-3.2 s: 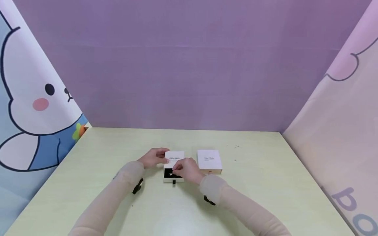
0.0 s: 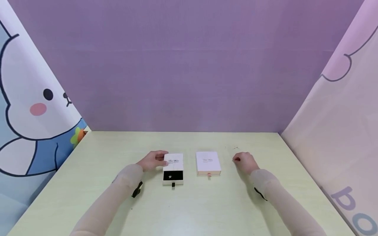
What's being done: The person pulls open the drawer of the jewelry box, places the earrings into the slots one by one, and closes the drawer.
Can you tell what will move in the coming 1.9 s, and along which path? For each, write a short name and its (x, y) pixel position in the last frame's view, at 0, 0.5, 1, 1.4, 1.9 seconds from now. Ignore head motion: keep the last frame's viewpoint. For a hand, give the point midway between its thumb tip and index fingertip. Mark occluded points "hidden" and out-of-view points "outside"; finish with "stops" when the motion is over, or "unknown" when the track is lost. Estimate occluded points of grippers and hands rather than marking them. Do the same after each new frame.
small star stud earring: (234, 161) (231, 157) (223, 154) (214, 157) (200, 161)
right hand: (233, 161) (232, 158) (224, 155) (214, 159) (200, 163)

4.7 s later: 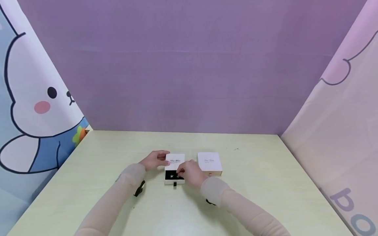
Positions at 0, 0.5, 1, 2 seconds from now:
right hand: (176, 175) (176, 176) (176, 190) (171, 184)

